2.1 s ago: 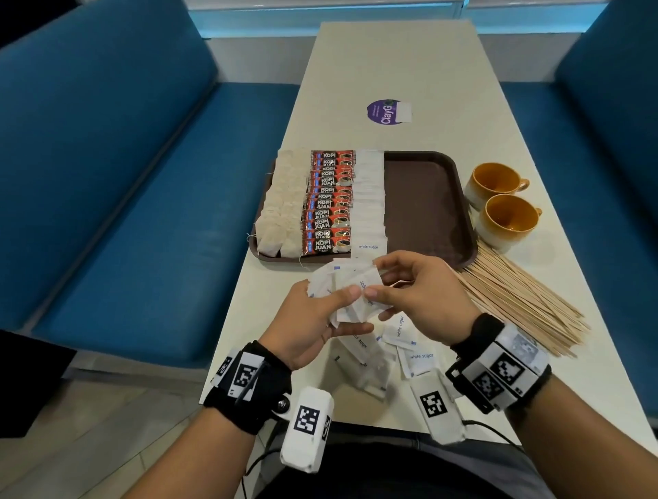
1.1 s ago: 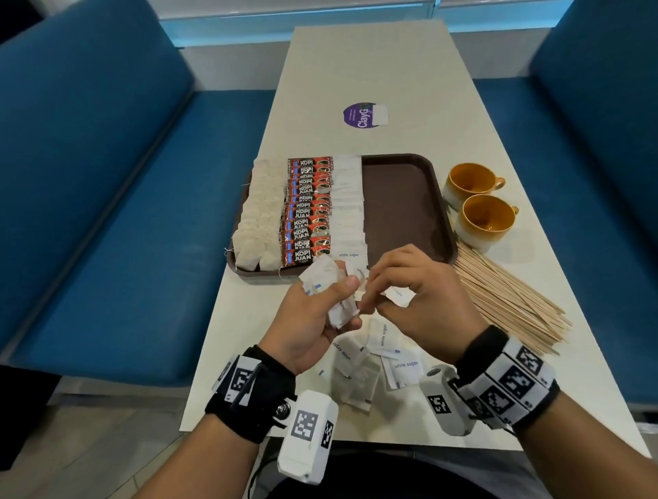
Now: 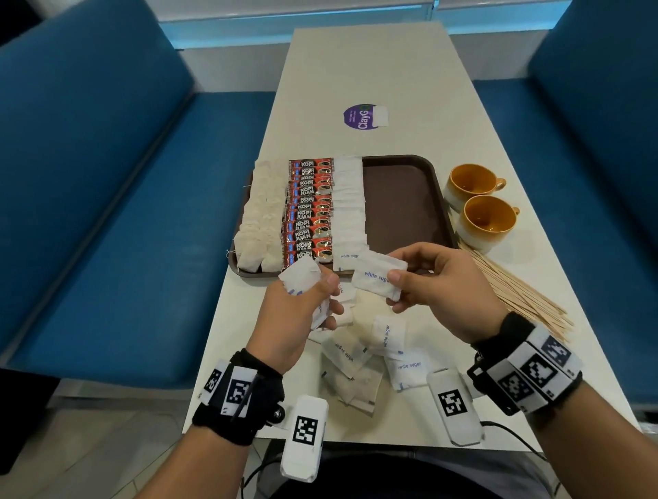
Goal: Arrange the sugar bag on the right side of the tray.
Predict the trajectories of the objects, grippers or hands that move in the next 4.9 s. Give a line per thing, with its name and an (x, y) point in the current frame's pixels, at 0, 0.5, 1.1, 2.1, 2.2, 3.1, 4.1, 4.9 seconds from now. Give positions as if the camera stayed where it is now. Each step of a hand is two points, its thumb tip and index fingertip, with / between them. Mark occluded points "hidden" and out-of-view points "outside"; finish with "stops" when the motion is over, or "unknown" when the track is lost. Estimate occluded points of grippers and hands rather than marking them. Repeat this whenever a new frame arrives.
stack of white sugar packets: (304, 285) (318, 283) (313, 228) (317, 219) (317, 219) (320, 219) (311, 233) (308, 229)
white sugar packet: (378, 275) (366, 280) (368, 213) (375, 159) (375, 159) (373, 152) stops
white sugar packet: hidden hidden hidden hidden hidden (348, 194) (382, 155) (372, 158)
left hand: (336, 275)/(332, 281) (352, 289)/(343, 276) (344, 227)/(335, 218) (332, 224)/(338, 208) (332, 225)/(337, 209) (355, 219)/(356, 204) (338, 229)/(335, 221) (332, 223)/(332, 222)
right hand: (390, 275)/(388, 265) (391, 264)/(386, 251) (373, 204)/(374, 202) (378, 154)/(380, 153) (376, 153)/(381, 150) (359, 213)/(358, 214) (389, 164)/(390, 156) (376, 169)/(383, 153)

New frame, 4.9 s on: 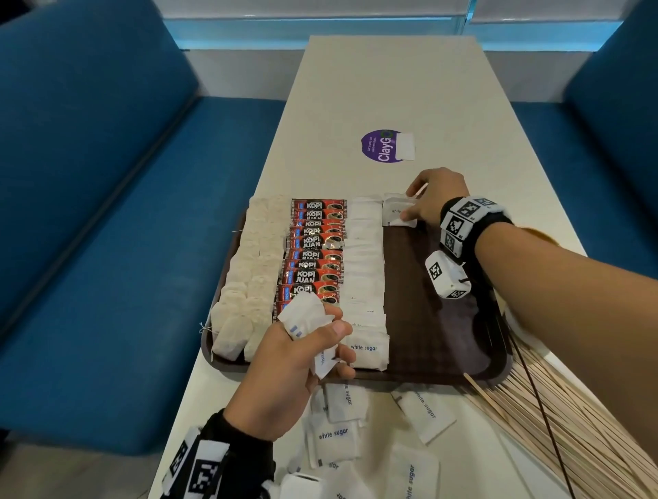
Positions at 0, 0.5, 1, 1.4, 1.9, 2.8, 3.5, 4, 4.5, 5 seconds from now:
stack of white sugar packets: (308, 326) (311, 325) (321, 339) (318, 350) (304, 344) (309, 331) (313, 330) (319, 367) (315, 398) (315, 379)
white sugar packet: hidden hidden (364, 351) (368, 363) (380, 360) (400, 219) (400, 227) stops
white sugar packet: hidden hidden hidden hidden hidden hidden hidden (350, 375) (395, 390) (387, 406)
left hand: (344, 326)/(342, 312) (331, 348)/(345, 310) (353, 352)/(364, 317) (376, 379)/(365, 341) (360, 370)/(346, 342) (335, 335)/(334, 314) (326, 351)/(340, 320) (365, 400)/(377, 366) (362, 417)/(365, 392) (358, 380)/(356, 367)
right hand: (401, 219)/(410, 199) (410, 195)/(422, 181) (377, 320)/(378, 294) (393, 368)/(388, 364) (389, 368)/(387, 352) (407, 230)/(411, 211) (393, 231)/(397, 226) (382, 375)/(388, 357) (416, 391)/(415, 392) (397, 422)/(391, 400)

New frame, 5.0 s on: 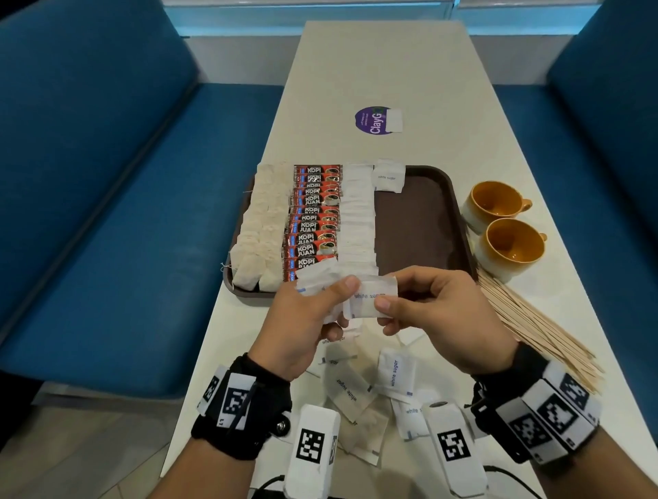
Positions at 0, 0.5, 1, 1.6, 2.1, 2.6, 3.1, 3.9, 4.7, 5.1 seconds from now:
stack of white sugar packets: (319, 283) (313, 283) (301, 271) (309, 265) (313, 266) (328, 273) (342, 301) (330, 287) (320, 271) (323, 268)
white sugar packet: (373, 296) (367, 288) (391, 207) (388, 188) (388, 185) (388, 186) (388, 186) (388, 186) (388, 186) hidden
white sugar packet: hidden hidden hidden hidden hidden hidden (353, 299) (377, 284) (398, 226) (394, 195)
left hand: (352, 279)/(350, 277) (357, 303)/(348, 289) (320, 276)/(326, 263) (313, 278)/(330, 256) (317, 282)/(332, 257) (342, 281)/(350, 259) (385, 328)/(388, 297) (354, 293)/(358, 270) (335, 280)/(342, 267) (321, 279)/(336, 259)
right hand: (380, 303)/(376, 290) (385, 273)/(375, 286) (399, 216)/(400, 210) (391, 193)/(397, 182) (394, 187)/(408, 174) (372, 224)/(377, 222) (366, 303)/(376, 305) (383, 296)/(386, 289) (404, 228)/(403, 223) (399, 200)/(403, 188)

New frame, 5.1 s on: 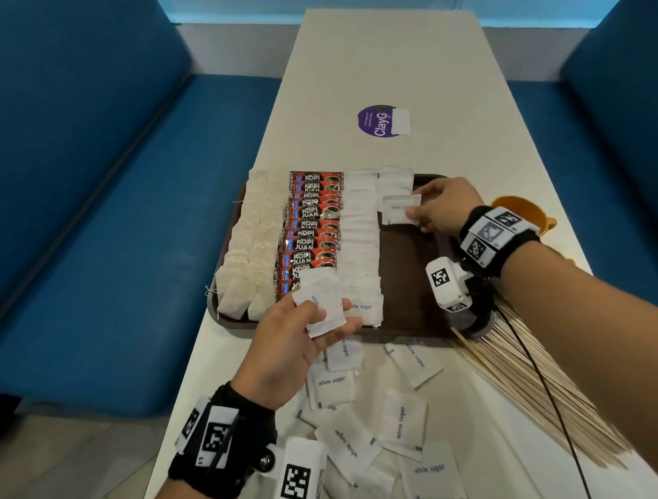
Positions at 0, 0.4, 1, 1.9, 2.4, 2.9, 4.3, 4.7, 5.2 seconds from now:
stack of white sugar packets: (321, 299) (320, 302) (332, 304) (325, 349) (333, 355) (327, 348) (312, 301) (313, 306) (343, 328)
white sugar packet: hidden hidden hidden (385, 358) (383, 384) (374, 362) (395, 217) (397, 222) (397, 222)
left hand: (318, 313)/(336, 289) (320, 314)/(335, 289) (332, 324)/(347, 294) (333, 328)/(350, 325) (367, 384)/(369, 345) (374, 380)/(368, 332) (312, 318)/(331, 291) (307, 326)/(329, 294) (346, 352)/(361, 319)
right hand: (406, 215)/(412, 202) (394, 215)/(410, 198) (391, 224)/(395, 221) (397, 359)/(391, 352) (395, 386)/(394, 387) (385, 359)/(394, 360) (396, 223)/(410, 209) (402, 204)/(412, 200) (361, 330)/(369, 314)

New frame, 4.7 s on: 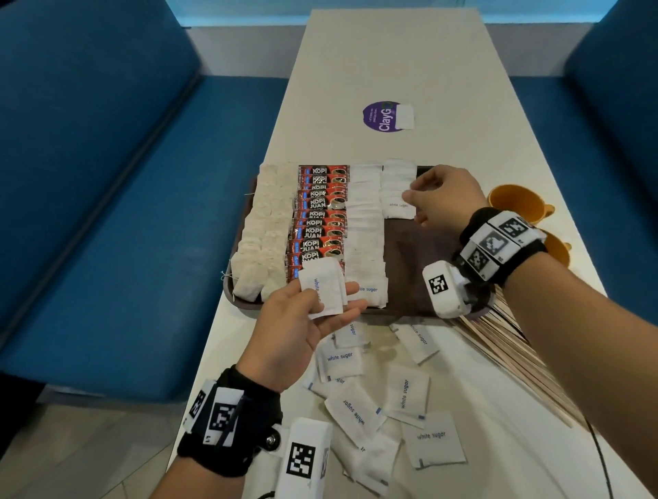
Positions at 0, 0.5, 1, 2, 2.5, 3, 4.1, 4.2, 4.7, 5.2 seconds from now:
stack of white sugar packets: (323, 285) (351, 302) (338, 329) hidden hidden hidden hidden hidden hidden hidden
white sugar packet: hidden (358, 307) (370, 338) (380, 315) (408, 233) (399, 214) (403, 221) stops
white sugar packet: hidden hidden hidden (331, 304) (317, 294) (320, 295) (377, 290) (383, 289) (386, 309) (387, 288)
left hand: (317, 303)/(337, 275) (353, 324)/(367, 294) (381, 342)/(378, 318) (363, 331)/(359, 294) (328, 303)/(335, 287) (329, 300)/(336, 286) (355, 300)/(353, 300) (326, 282)/(348, 295) (358, 306)/(356, 283) (358, 304)/(349, 285)
right hand: (405, 192)/(414, 189) (367, 302)/(374, 288) (375, 321)/(373, 311) (401, 324)/(400, 308) (420, 231)/(421, 225) (403, 220)/(411, 213) (384, 298)/(385, 295) (391, 298)/(391, 289) (404, 293)/(397, 297) (396, 299)/(395, 278)

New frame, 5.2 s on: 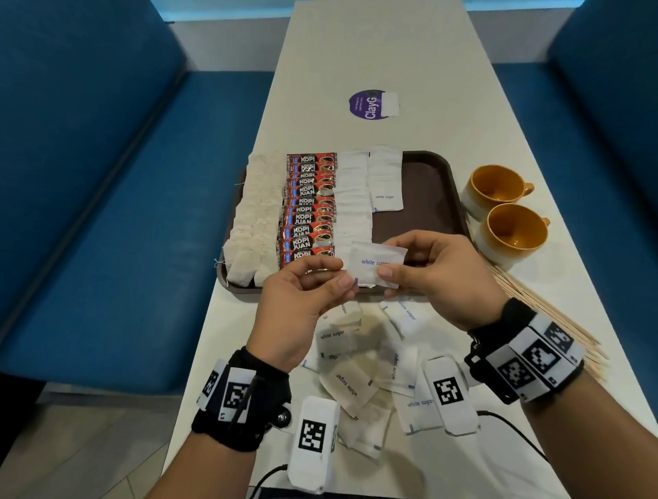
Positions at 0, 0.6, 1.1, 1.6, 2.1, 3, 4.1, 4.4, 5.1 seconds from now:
white sugar packet: (374, 264) (390, 210) stops
small bunch of white sugar packets: hidden hidden hidden (338, 329) (344, 361) (322, 364) (346, 366) (354, 364) (321, 397)
white sugar packet: (404, 316) (404, 316) (404, 316) (404, 316) (426, 348) (407, 377) (413, 357) (422, 408) (414, 401)
white sugar packet: (397, 367) (397, 367) (397, 367) (397, 367) (398, 373) (403, 388) (410, 370) (417, 419) (407, 410)
white sugar packet: (417, 409) (417, 409) (417, 409) (417, 409) (417, 409) (417, 409) (417, 409) (430, 435) (411, 431)
left hand: (346, 280)/(337, 264) (368, 297)/(365, 271) (373, 311)/(367, 278) (327, 355)/(338, 313) (344, 386)/(353, 359) (319, 367)/(316, 342) (355, 379)/(352, 356) (355, 372)/(352, 359) (328, 415)/(331, 389)
right hand: (382, 274)/(381, 255) (394, 209)/(395, 201) (391, 208)/(400, 195) (403, 301)/(396, 303) (415, 359)/(407, 338) (412, 393)/(398, 371) (411, 370)/(411, 366) (420, 429)/(397, 390) (408, 422)/(399, 384)

